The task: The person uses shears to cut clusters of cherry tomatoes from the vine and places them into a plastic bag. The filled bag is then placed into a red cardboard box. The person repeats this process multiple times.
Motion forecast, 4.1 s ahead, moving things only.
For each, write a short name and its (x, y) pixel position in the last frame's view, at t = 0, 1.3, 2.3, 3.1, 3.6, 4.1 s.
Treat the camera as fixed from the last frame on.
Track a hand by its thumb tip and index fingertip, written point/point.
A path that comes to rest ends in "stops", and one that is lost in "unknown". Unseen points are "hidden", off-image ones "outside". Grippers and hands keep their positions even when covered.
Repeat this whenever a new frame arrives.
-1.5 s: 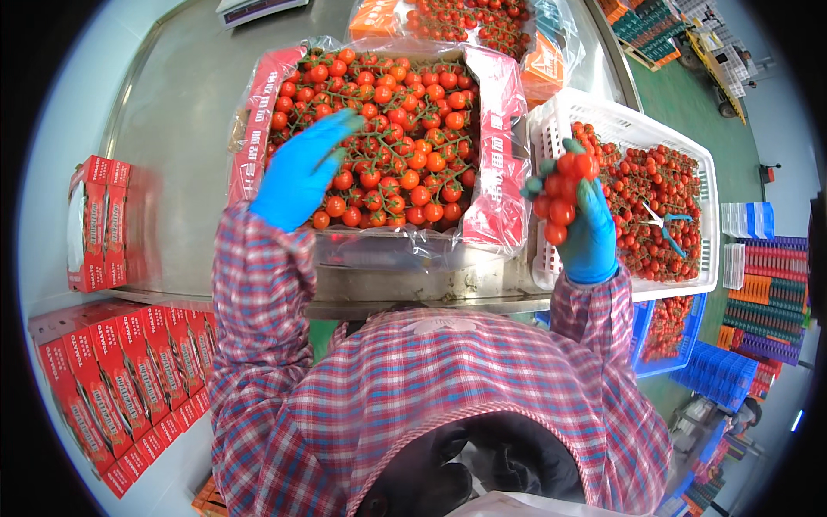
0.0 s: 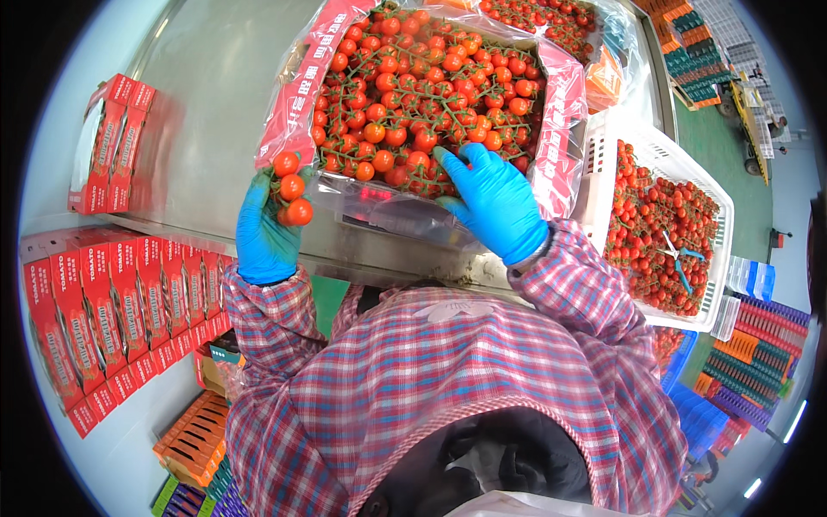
small cherry tomato cluster: (292, 189) (256, 213) (539, 126) hidden hidden hidden
left hand: (254, 180)/(275, 155) (224, 220)/(240, 180) (535, 126)/(541, 96) (237, 314)/(230, 295) (334, 379)/(333, 370) (332, 355)/(323, 332)
right hand: (448, 197)/(441, 148) (613, 213)/(611, 172) (561, 110)/(567, 81) (396, 341)/(378, 335) (388, 237)/(399, 230) (372, 355)/(348, 358)

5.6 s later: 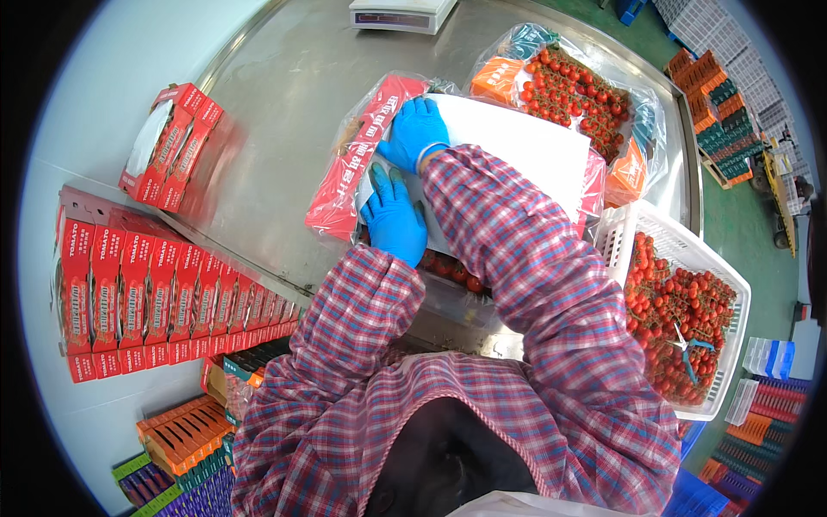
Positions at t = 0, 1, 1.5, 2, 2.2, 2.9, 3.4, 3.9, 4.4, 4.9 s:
clear plastic liner bag with tomatoes: (455, 181) (455, 181) (475, 202) (494, 192) (475, 211) (527, 286) (513, 212) (497, 212) (465, 193) (459, 155)
white paper sheet: (485, 168) (482, 182) (476, 201) stops
left hand: (415, 207)/(387, 171) (318, 136)/(334, 118) (371, 71)/(372, 67) (313, 118)/(327, 115) (270, 134)/(278, 125) (339, 273)/(360, 259) (441, 102)/(476, 86) (415, 153)/(452, 136) (418, 206)/(456, 177) (396, 189)/(397, 153)
right hand: (376, 145)/(399, 115) (358, 193)/(373, 149) (591, 170)/(571, 186) (585, 234)/(586, 229) (611, 270)/(607, 257) (409, 326)/(412, 308) (413, 160)/(416, 126) (456, 166)/(465, 155) (499, 216)/(498, 213) (372, 199)/(373, 183)

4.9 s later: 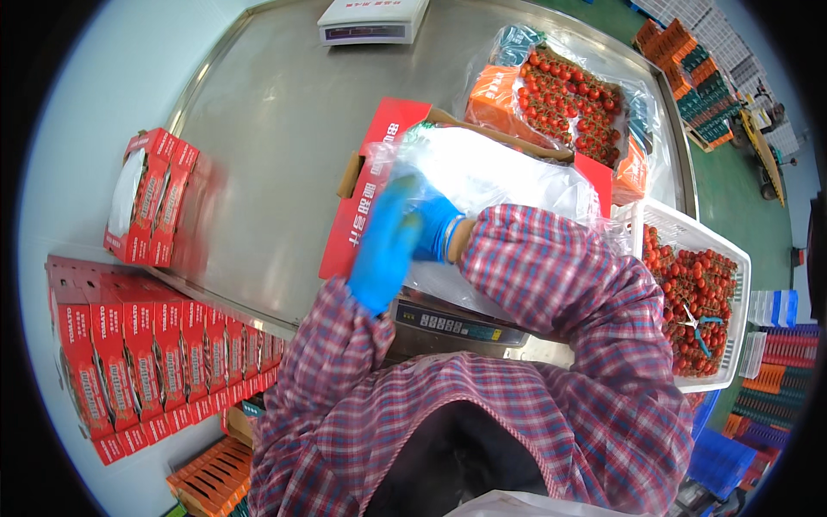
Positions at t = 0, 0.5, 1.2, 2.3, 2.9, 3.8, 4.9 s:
red cardboard box of tomatoes: (472, 203) (472, 203) (472, 203) (472, 203) (483, 215) (155, 173) (128, 192)
clear plastic liner bag with tomatoes: (485, 194) (481, 203) (511, 235) (493, 208) (477, 218) (112, 196) (96, 196)
white paper sheet: (481, 191) (481, 191) (481, 191) (481, 191) (481, 213) (134, 180) (101, 193)
left hand: (414, 231)/(408, 190) (373, 224)/(353, 179) (543, 234)/(553, 192) (559, 271)/(576, 235) (385, 179)/(366, 182) (125, 256)/(130, 249) (103, 246)/(100, 252)
right hand: (386, 240)/(382, 220) (377, 206)/(372, 177) (614, 235)/(646, 199) (586, 251)/(589, 231) (602, 262)/(593, 262) (181, 71)/(189, 78) (149, 100)/(161, 88)

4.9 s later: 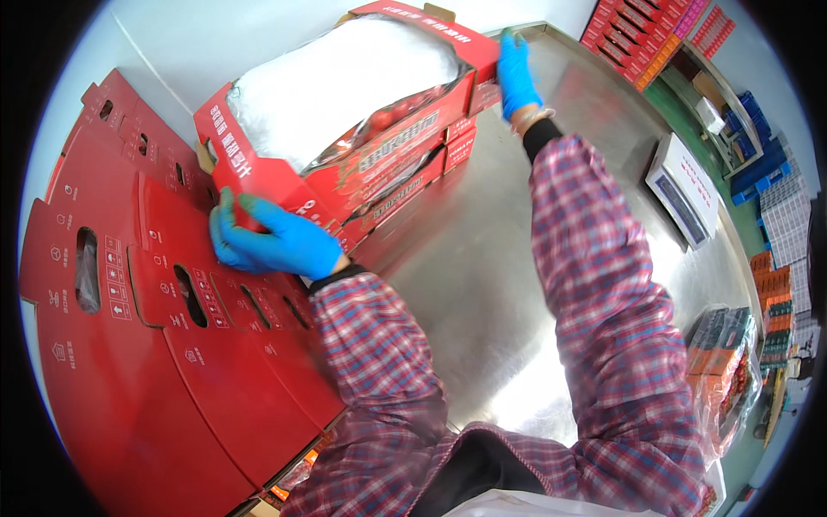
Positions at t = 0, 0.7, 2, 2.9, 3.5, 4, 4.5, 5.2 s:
red cardboard box of tomatoes: (346, 119) (376, 68) stops
clear plastic liner bag with tomatoes: (342, 90) (323, 73) hidden hidden hidden hidden hidden hidden
white paper sheet: (342, 88) (323, 73) hidden hidden hidden hidden hidden hidden
empty red cardboard box: hidden hidden (238, 395) outside (651, 469) (665, 436) stops
left hand: (256, 196)/(234, 196) (531, 431)/(540, 413) (272, 414)/(263, 408) outside (590, 516)/(597, 516) (640, 498)/(652, 489) outside outside
right hand: (495, 37)/(503, 37) (494, 388)/(491, 352) (521, 382)/(543, 369) (447, 466)/(457, 452) (570, 492)/(571, 489) (589, 489)/(588, 489) (583, 498)/(581, 497) outside

